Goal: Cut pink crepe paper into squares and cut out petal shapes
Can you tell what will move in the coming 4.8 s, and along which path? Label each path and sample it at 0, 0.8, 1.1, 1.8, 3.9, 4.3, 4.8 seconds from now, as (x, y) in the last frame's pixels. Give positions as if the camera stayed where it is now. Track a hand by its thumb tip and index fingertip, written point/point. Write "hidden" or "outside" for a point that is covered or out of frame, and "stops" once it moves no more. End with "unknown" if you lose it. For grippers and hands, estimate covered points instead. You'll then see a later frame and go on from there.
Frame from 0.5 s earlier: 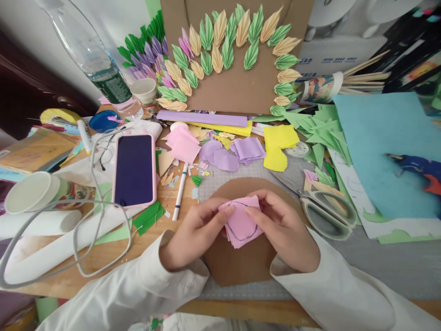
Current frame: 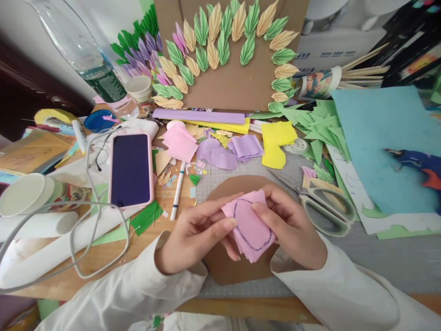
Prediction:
stack of pink crepe paper with petal outline: (250, 224) (240, 240) (227, 217) (218, 212) (213, 213) (199, 203) (207, 207)
scissors with white and green handles: (314, 200) (314, 200) (308, 196) hidden (261, 223) (253, 245) (250, 245)
left hand: (237, 223)/(251, 198) (251, 238)/(241, 269) (236, 218)/(227, 254) (223, 213)/(224, 254) (225, 211)/(230, 249) (208, 198)/(219, 228) (221, 203)/(225, 243)
right hand: (253, 204)/(252, 210) (248, 216)/(248, 223) (303, 195)/(301, 189) unknown

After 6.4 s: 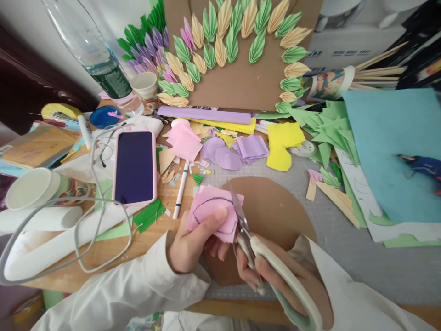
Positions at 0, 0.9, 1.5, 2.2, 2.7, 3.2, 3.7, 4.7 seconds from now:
stack of pink crepe paper with petal outline: (214, 212) (216, 218) (212, 209) (213, 213) (212, 214) (214, 216) (215, 217) (222, 230)
left hand: (224, 208)/(227, 249) (230, 213)/(246, 218) (216, 203)/(216, 236) (222, 207)/(214, 242) (220, 206)/(212, 243) (222, 210)/(215, 244) (222, 210)/(212, 245) (233, 225)/(245, 224)
right hand: (254, 256)/(247, 274) (255, 259)/(251, 275) (252, 259)/(253, 277) (262, 266)/(253, 277) (252, 259)/(255, 276) (258, 260)/(257, 278) (254, 259)/(259, 276) (268, 268)/(265, 280)

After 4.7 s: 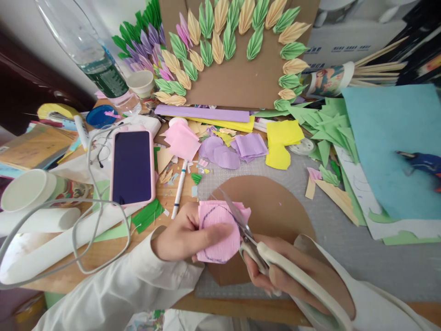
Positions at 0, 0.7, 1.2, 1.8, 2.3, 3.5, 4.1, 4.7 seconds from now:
stack of pink crepe paper with petal outline: (220, 231) (220, 233) (217, 233) (217, 232) (221, 239) (237, 239) (244, 248) (245, 234)
scissors with white and green handles: (259, 251) (259, 250) (259, 249) (260, 249) (260, 250) (269, 225) (275, 223) (279, 213)
left hand: (231, 225)/(243, 224) (235, 231)/(245, 229) (231, 231)/(243, 225) (231, 231)/(239, 233) (239, 238)/(243, 251) (253, 239)/(247, 259) (245, 271)/(252, 222) (238, 223)/(231, 219)
right hand: (266, 269)/(263, 280) (265, 266)/(264, 281) (269, 268)/(265, 279) (263, 267)/(267, 276) (270, 266)/(267, 277) (242, 248)/(263, 248) (252, 253)/(259, 247) (253, 236)/(258, 229)

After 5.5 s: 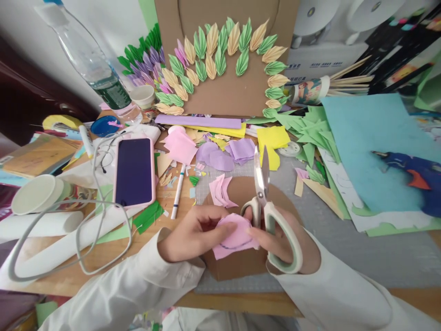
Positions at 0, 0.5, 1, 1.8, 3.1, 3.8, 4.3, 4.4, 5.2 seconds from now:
stack of pink crepe paper with petal outline: (234, 235) (227, 228) (207, 207) (209, 210) (209, 216) (207, 219) stops
scissors with white and green handles: (267, 211) (267, 210) (247, 240) stops
left hand: (239, 225)/(236, 237) (241, 229)/(236, 245) (220, 203)/(220, 220) (220, 205)/(226, 218) (219, 204)/(226, 225) (219, 207)/(223, 230) (221, 211)/(224, 236) (221, 211)/(225, 236) (218, 208)/(223, 235)
right hand: (243, 231)/(248, 227) (240, 229)/(249, 224) (236, 289)/(242, 262) (233, 261)/(244, 261) (238, 246)/(253, 263) (248, 250)/(253, 264) (251, 248)/(254, 262) (251, 248)/(255, 264) (239, 248)/(255, 264)

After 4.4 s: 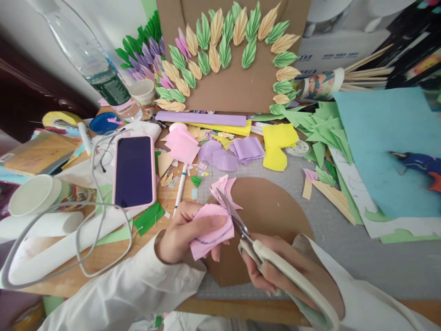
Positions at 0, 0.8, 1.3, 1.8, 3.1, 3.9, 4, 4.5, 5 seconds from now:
stack of pink crepe paper with petal outline: (211, 229) (209, 227) (231, 231) (243, 231) (239, 231) (238, 231) (238, 231) (236, 231) (216, 207)
scissors with white and green handles: (253, 247) (252, 247) (258, 227) (273, 222) (292, 212) (278, 208) (278, 208) (281, 208) (266, 231)
left hand: (226, 217)/(230, 244) (223, 214)/(228, 243) (240, 223)/(244, 249) (242, 229)/(249, 224) (244, 229)/(250, 238) (250, 230)/(248, 246) (250, 230)/(248, 246) (248, 229)/(244, 258) (223, 205)/(221, 230)
right hand: (260, 260)/(261, 274) (246, 259)/(262, 274) (237, 238)/(245, 250) (248, 237)/(269, 249) (259, 239)/(261, 220) (252, 225)/(256, 220) (249, 226)/(255, 222) (253, 223)/(260, 221) (269, 264)/(250, 250)

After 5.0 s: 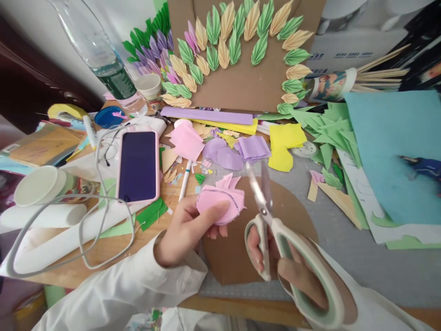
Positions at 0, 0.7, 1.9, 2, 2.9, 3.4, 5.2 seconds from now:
stack of pink crepe paper with petal outline: (220, 205) (253, 231) (245, 241) (245, 242) (247, 243) (252, 249) (216, 204)
scissors with white and green handles: (272, 231) (291, 211) (287, 213) (287, 212) (289, 211) (285, 211) hidden
left hand: (228, 203)/(225, 228) (254, 259)/(248, 260) (250, 249)/(244, 266) (251, 249)/(247, 264) (255, 269)/(251, 275) outside/(247, 236) (221, 209)/(224, 236)
right hand: (275, 264)/(254, 249) (259, 228)/(265, 223) (257, 237)/(264, 232) (256, 237)/(264, 232) (255, 237)/(264, 226) (263, 239)/(266, 227) unknown

